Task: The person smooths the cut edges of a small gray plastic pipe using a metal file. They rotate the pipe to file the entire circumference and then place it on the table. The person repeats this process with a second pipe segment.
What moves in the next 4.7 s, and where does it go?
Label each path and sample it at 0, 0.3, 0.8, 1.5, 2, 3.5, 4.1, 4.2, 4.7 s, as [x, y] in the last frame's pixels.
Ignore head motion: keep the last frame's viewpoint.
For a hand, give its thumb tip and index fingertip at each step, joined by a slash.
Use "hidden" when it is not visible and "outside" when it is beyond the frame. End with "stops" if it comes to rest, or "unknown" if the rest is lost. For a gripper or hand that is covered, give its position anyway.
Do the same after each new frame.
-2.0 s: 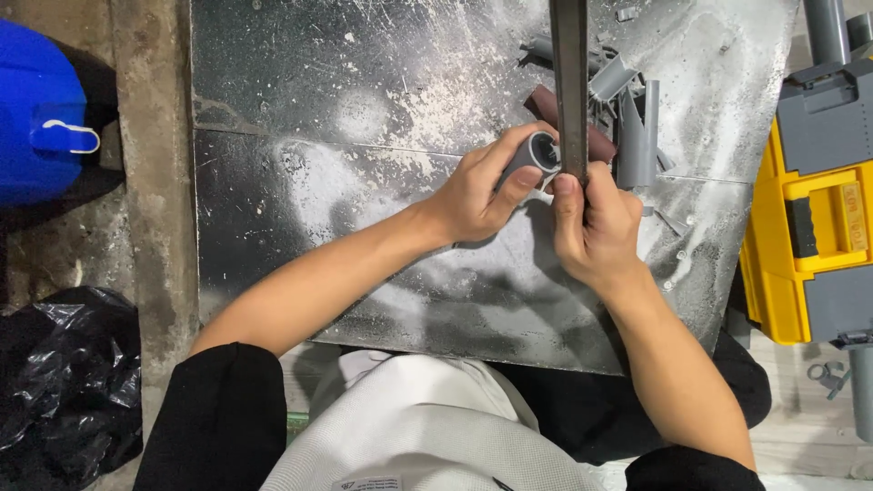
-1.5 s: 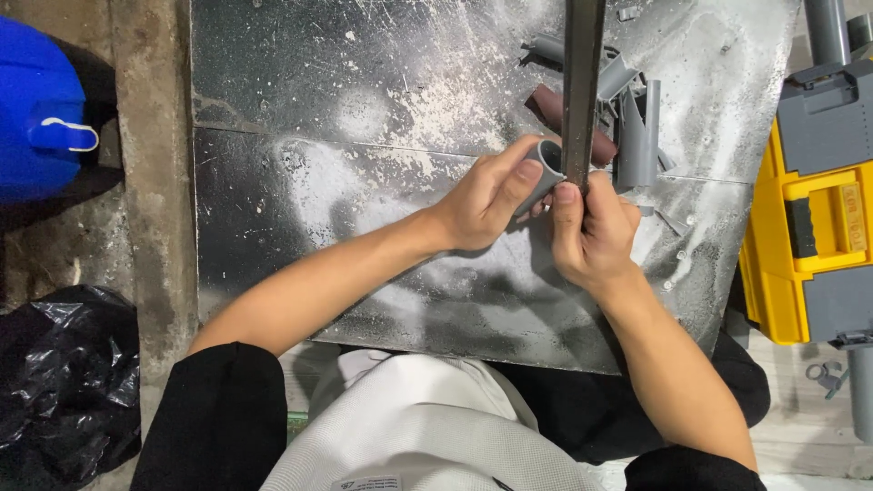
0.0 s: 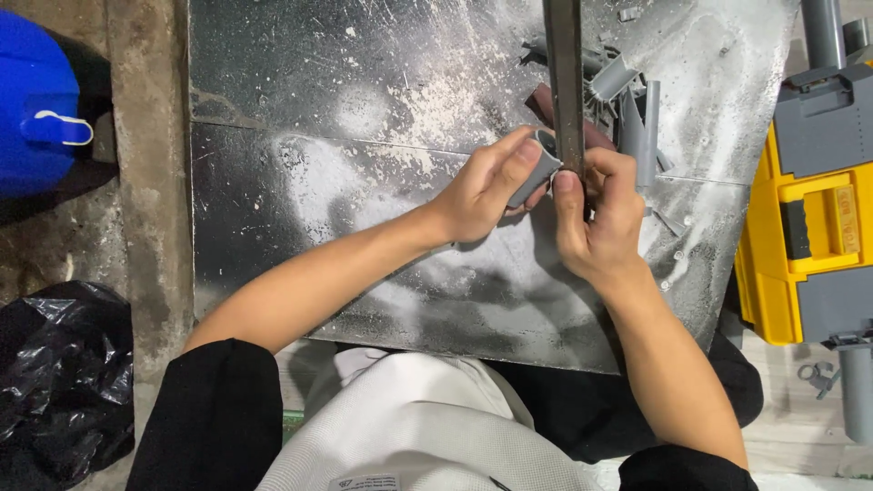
short gray plastic pipe: [536, 170] [538, 162] [547, 165] [548, 183] [545, 188] [539, 178] [537, 174] stops
long metal file with black handle: [569, 109] [566, 103] [579, 106] [604, 112] [601, 112] [564, 129] [550, 127] stops
left hand: [526, 145]/[562, 163] [532, 140]/[562, 149] [545, 151]/[563, 174] [539, 150]/[563, 188] [538, 150]/[562, 188] [547, 156]/[561, 172] [548, 135]/[555, 173] [548, 136]/[549, 172] [551, 123]/[548, 166]
right hand: [572, 174]/[581, 166] [566, 165]/[575, 157] [586, 157]/[576, 153] [606, 165]/[591, 163] [597, 161]/[585, 162] [574, 162]/[586, 161] [551, 156]/[579, 165] stops

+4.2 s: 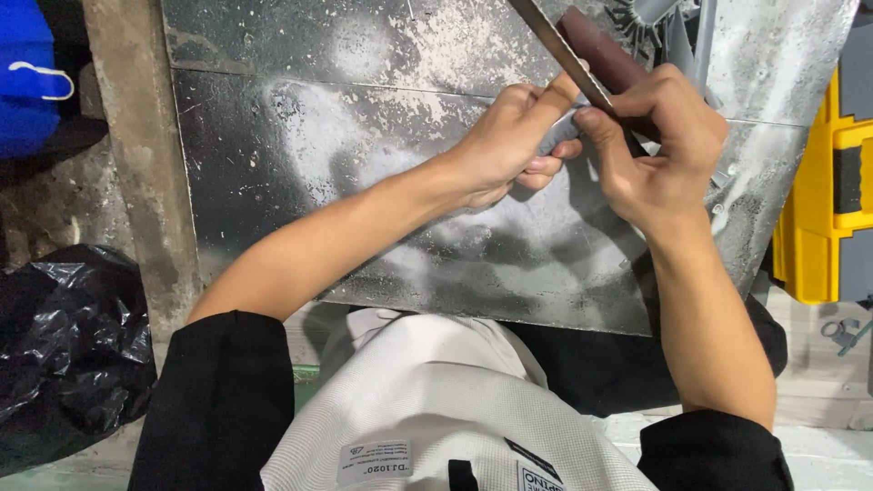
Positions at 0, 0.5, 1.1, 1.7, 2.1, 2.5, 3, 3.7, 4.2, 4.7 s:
short gray plastic pipe: [562, 131] [560, 127] [565, 79] [574, 82] [554, 47] [571, 77] [578, 84] [572, 48] [565, 36] [569, 44]
long metal file with black handle: [576, 71] [577, 75] [681, 19] [698, 16] [697, 11] [690, 14] [672, 17] [678, 22] stops
left hand: [575, 85]/[574, 129] [580, 67]/[574, 122] [553, 31]/[607, 31] [601, 109]/[579, 61] [544, 54]/outside [542, 36]/[612, 11] [546, 48]/[597, 36] [540, 25]/[590, 8] [532, 21]/[575, 5] [544, 36]/[565, 0]
right hand: [578, 108]/[608, 118] [585, 106]/[610, 119] [657, 86]/[676, 55] [662, 86]/[694, 43] [661, 87]/[689, 44] [657, 90]/[683, 48] [643, 94]/[664, 58] [645, 92]/[669, 53] [652, 92]/[676, 52] [653, 90]/[675, 55]

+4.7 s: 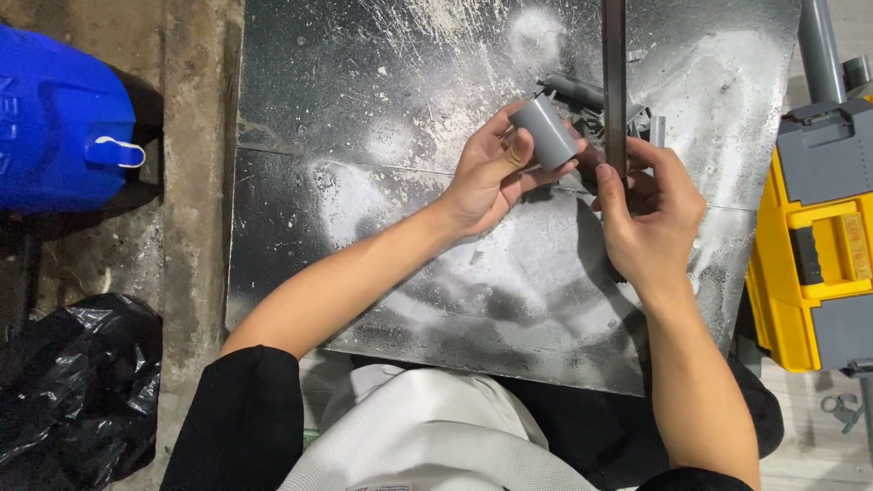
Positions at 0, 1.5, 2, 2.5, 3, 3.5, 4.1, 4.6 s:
short gray plastic pipe: [544, 132] [557, 160] [554, 159] [563, 174] [559, 175] [554, 165] [555, 163] [549, 157]
long metal file with black handle: [615, 119] [544, 115] stops
rolled reddish-brown sandpaper: [591, 164] [619, 152] [590, 155] [605, 155] [605, 153] [602, 162] [602, 163] [619, 153]
left hand: [526, 126]/[540, 105] [555, 155]/[574, 123] [553, 158]/[572, 133] [567, 172]/[584, 160] [561, 175]/[580, 161] [560, 161]/[579, 147] [553, 160]/[577, 146] [544, 153]/[567, 125]
right hand: [606, 163]/[618, 140] [615, 165]/[636, 129] [586, 170]/[604, 146] [593, 169]/[609, 146] [592, 169]/[604, 145] [595, 179]/[612, 153] [593, 176]/[606, 153] [612, 167]/[634, 144]

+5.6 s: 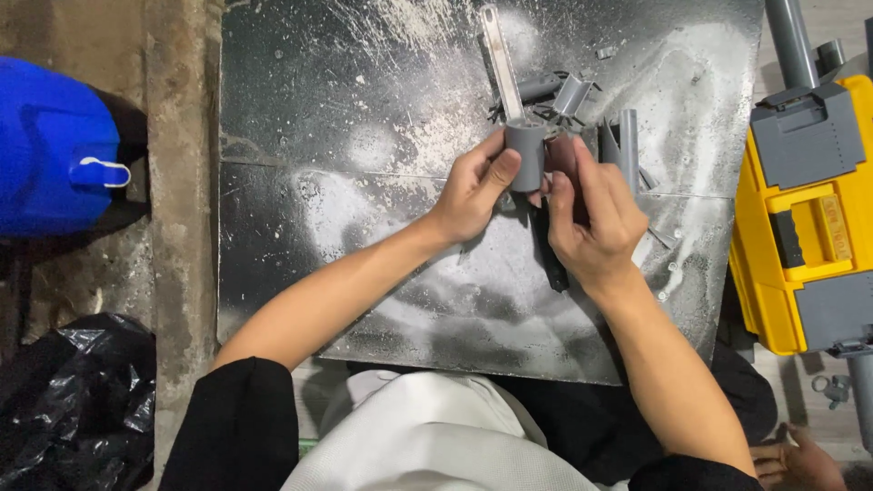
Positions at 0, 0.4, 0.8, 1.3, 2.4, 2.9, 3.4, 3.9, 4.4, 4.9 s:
short gray plastic pipe: [525, 155] [538, 170] [531, 156] [537, 168] [539, 162] [539, 163] [543, 163] [539, 161] [542, 170] [548, 178]
rolled reddish-brown sandpaper: [562, 164] [575, 160] [565, 163] [573, 161] [578, 161] [575, 163] [579, 162] [602, 157] [575, 160] [574, 159]
left hand: [514, 154]/[546, 142] [532, 174]/[556, 150] [518, 157]/[550, 135] [535, 168]/[561, 151] [543, 176]/[558, 132] [550, 186]/[554, 134] [545, 181]/[553, 133] stops
right hand: [563, 170]/[574, 137] [572, 172]/[587, 138] [567, 172]/[578, 138] [569, 168]/[584, 133] [576, 170]/[590, 138] [575, 171]/[578, 144] [576, 170]/[582, 143] [601, 166]/[610, 136] [580, 172]/[577, 145] [583, 172]/[574, 144]

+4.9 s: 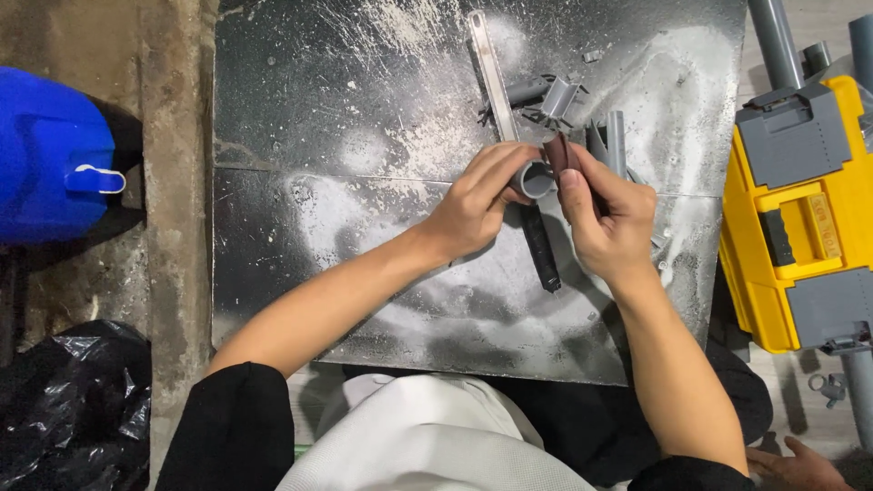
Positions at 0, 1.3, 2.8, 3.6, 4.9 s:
short gray plastic pipe: [536, 180] [519, 167] [515, 177] [509, 186] [515, 174]
rolled reddish-brown sandpaper: [561, 161] [560, 161] [548, 171] [521, 189] [655, 125]
left hand: [529, 184]/[539, 145] [500, 135]/[536, 166] [499, 139]/[528, 193] [507, 143]/[525, 206] [499, 135]/[528, 187]
right hand: [570, 173]/[560, 146] [556, 165]/[563, 142] [564, 154]/[551, 155] [535, 169]/[521, 178] [655, 117]/[653, 100]

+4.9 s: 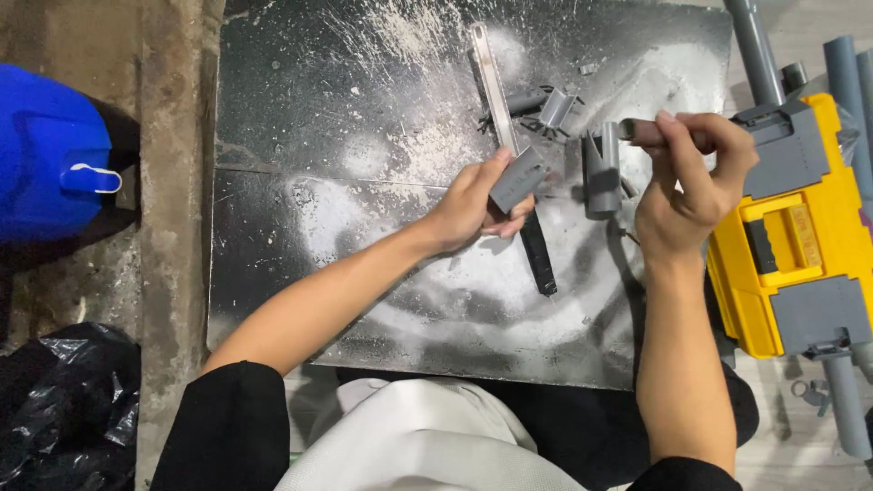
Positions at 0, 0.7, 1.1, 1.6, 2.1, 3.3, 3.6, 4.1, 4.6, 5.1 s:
short gray plastic pipe: [518, 180] [530, 193] [532, 195] [531, 195] [530, 196] [522, 195] [523, 196] [527, 187] [532, 184] [533, 192]
rolled reddish-brown sandpaper: [655, 135] [573, 185] [572, 186] [565, 189] [561, 193] [544, 194] [551, 196] [607, 156] [600, 161] [555, 212]
left hand: [504, 141]/[531, 193] [516, 170]/[545, 196] [516, 181]/[547, 183] [520, 178]/[555, 183] [520, 180]/[553, 189] [520, 178]/[544, 189] [518, 177]/[548, 181] [513, 169]/[548, 175] [534, 195]/[552, 153] [546, 208]/[551, 163]
right hand: [655, 128]/[654, 111] [532, 195]/[569, 154] [542, 188]/[569, 159] [548, 184]/[562, 163] [552, 183]/[560, 173] [544, 182]/[542, 172] [547, 185]/[548, 170] [601, 168]/[601, 142] [586, 154]/[602, 135] [607, 168]/[591, 156]

